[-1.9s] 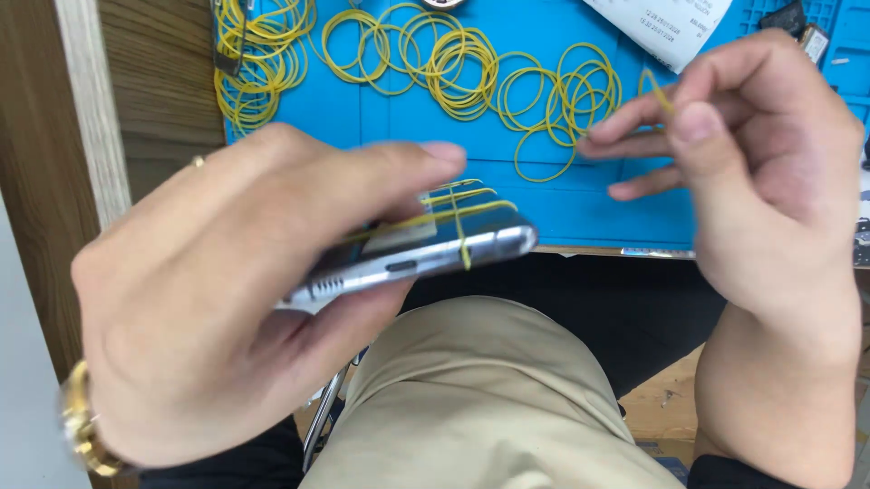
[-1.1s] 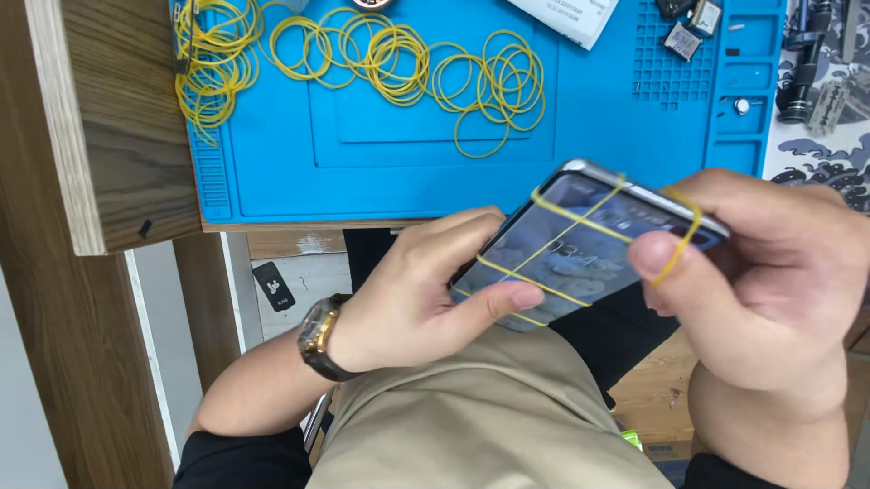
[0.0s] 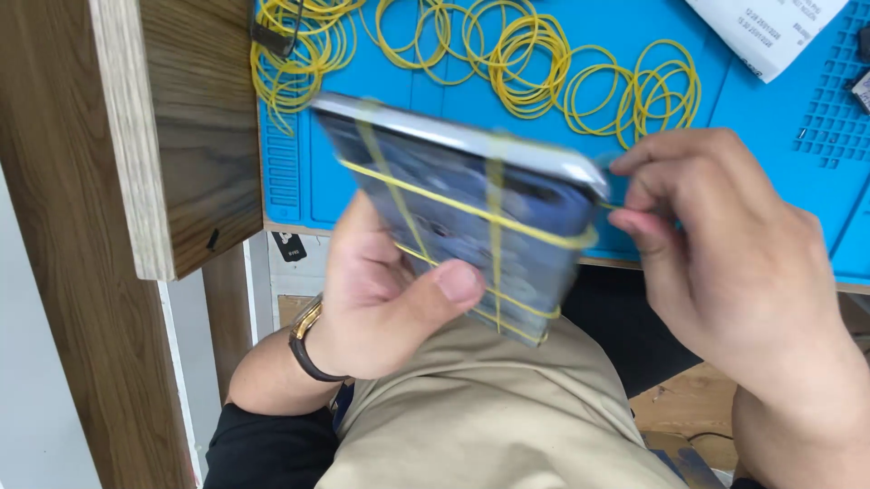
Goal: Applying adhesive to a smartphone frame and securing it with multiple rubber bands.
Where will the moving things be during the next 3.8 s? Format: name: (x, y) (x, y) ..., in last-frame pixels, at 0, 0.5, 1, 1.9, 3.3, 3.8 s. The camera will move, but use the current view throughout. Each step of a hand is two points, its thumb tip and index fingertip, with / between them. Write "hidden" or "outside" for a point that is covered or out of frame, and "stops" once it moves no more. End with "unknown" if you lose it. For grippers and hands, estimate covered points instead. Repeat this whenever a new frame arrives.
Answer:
smartphone: (462, 217) (614, 417) (581, 421) (613, 452) (629, 398) (636, 427)
yellow rubber band: hidden (597, 214) (626, 261) outside (771, 482) (639, 429)
left hand: (469, 273)/(450, 204) (605, 382)/(600, 385) (593, 416)/(597, 415) (616, 447)/(625, 445) (592, 387)/(635, 378) (549, 368)/(648, 420)
right hand: (633, 202)/(645, 206) (638, 205)/(643, 198) (664, 266)/(659, 274) (623, 485)/outside (778, 441)/(737, 430) (650, 426)/(660, 442)

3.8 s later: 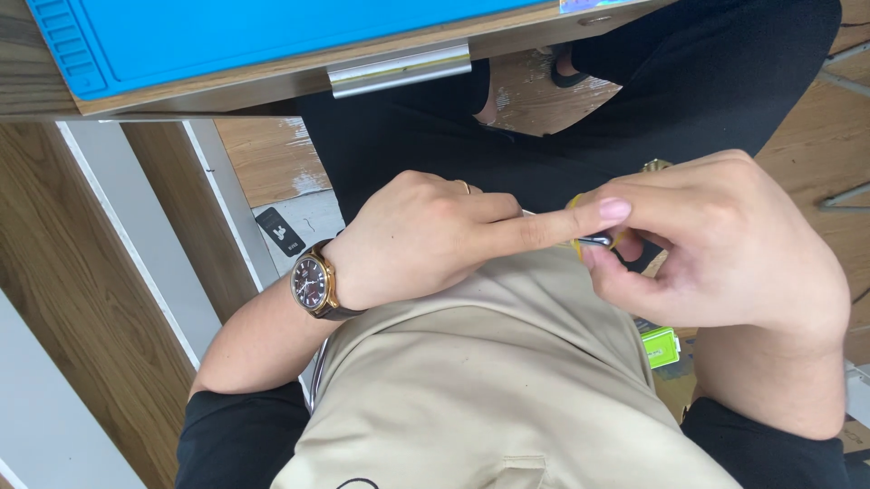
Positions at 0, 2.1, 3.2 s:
smartphone: (587, 240) (372, 152) (482, 205)
left hand: (484, 216)/(592, 221) (377, 154)/(266, 31) (518, 216)/(529, 100)
right hand: (600, 230)/(611, 240) outside (523, 185)/(551, 191)

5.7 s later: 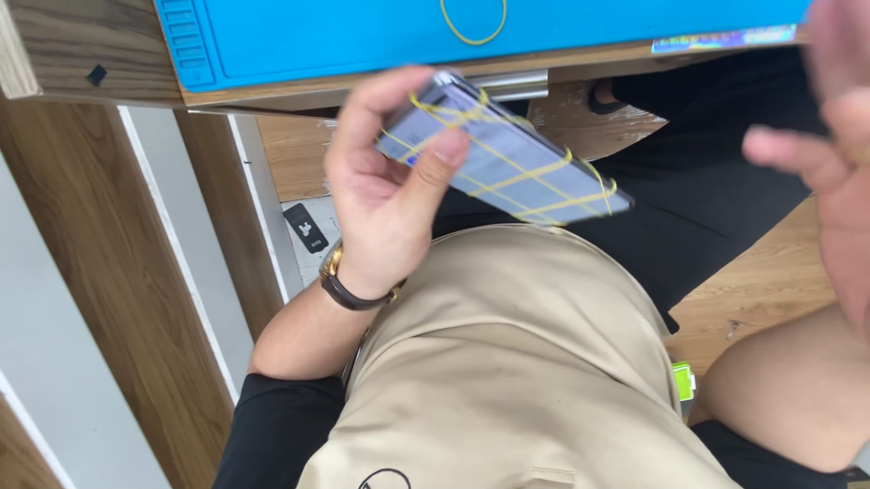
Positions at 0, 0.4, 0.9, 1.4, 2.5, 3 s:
smartphone: (503, 156) (573, 175) (648, 234) (672, 249) (740, 240) (685, 206)
yellow rubber band: hidden (690, 266) (764, 243) (701, 241) (711, 251) (815, 287)
left hand: (454, 137)/(428, 82) (503, 139)/(471, 83) (582, 157)/(571, 139) (658, 248)/(652, 235) (698, 216)/(745, 210) (674, 196)/(651, 143)
right hand: outside/(849, 90) (675, 266)/(658, 279) (743, 236)/(727, 250) (686, 247)/(732, 277) (704, 246)/(749, 229) (741, 318)/(800, 220)

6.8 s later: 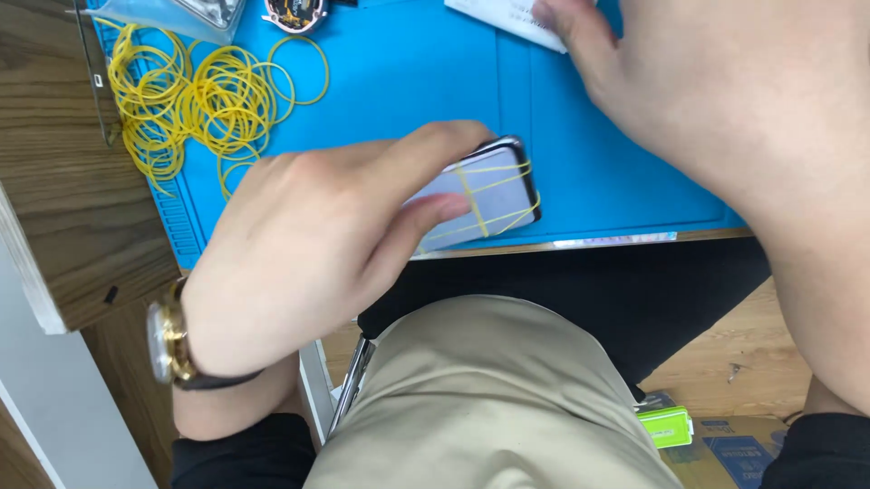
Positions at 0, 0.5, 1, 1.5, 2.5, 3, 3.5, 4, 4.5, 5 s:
smartphone: (469, 197) (483, 181) stops
white paper receipt: hidden (718, 121) (507, 321) (508, 360) (327, 337) (311, 305) (505, 193) (455, 201) (475, 203) (494, 204)
yellow rubber band: (298, 71) (298, 71) (298, 71) (298, 71) (298, 71) (298, 71) (298, 71) (305, 78) (307, 139) hidden
left hand: (459, 202)/(477, 134) (467, 165)/(481, 94) (466, 322)/(473, 314) (476, 351)/(447, 348) (215, 298)/(257, 337) (192, 339)/(203, 303) (420, 157)/(440, 146) (416, 217)/(453, 199) (453, 232)/(453, 224) (481, 250)/(483, 214)

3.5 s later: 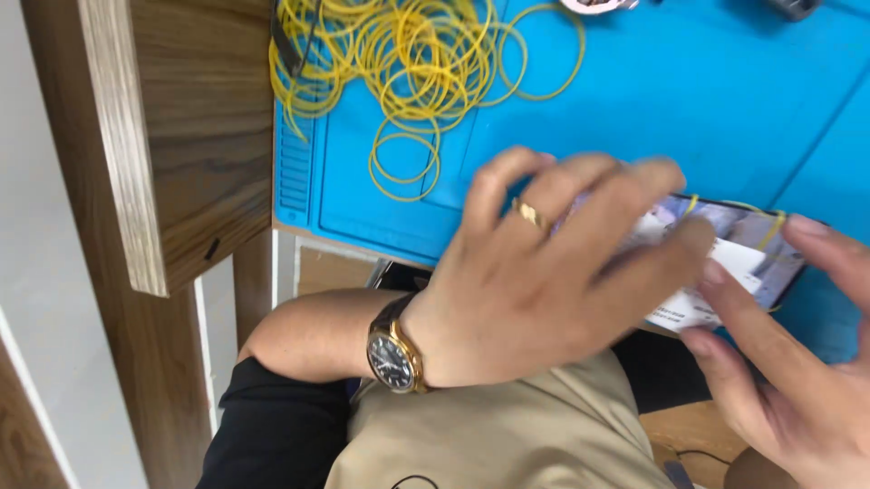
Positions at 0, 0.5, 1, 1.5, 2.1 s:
white paper receipt: (700, 283) (681, 296) (691, 298) (700, 301) (636, 276)
yellow rubber band: (541, 52) (531, 53) (701, 248) hidden hidden
left hand: (673, 234)/(697, 226) (620, 291)/(661, 281) (638, 313)/(641, 304) (662, 343)/(683, 306) (614, 295)/(625, 259)
right hand: (707, 326)/(713, 271) (586, 92)/(577, 72) (675, 288)/(681, 273) unknown

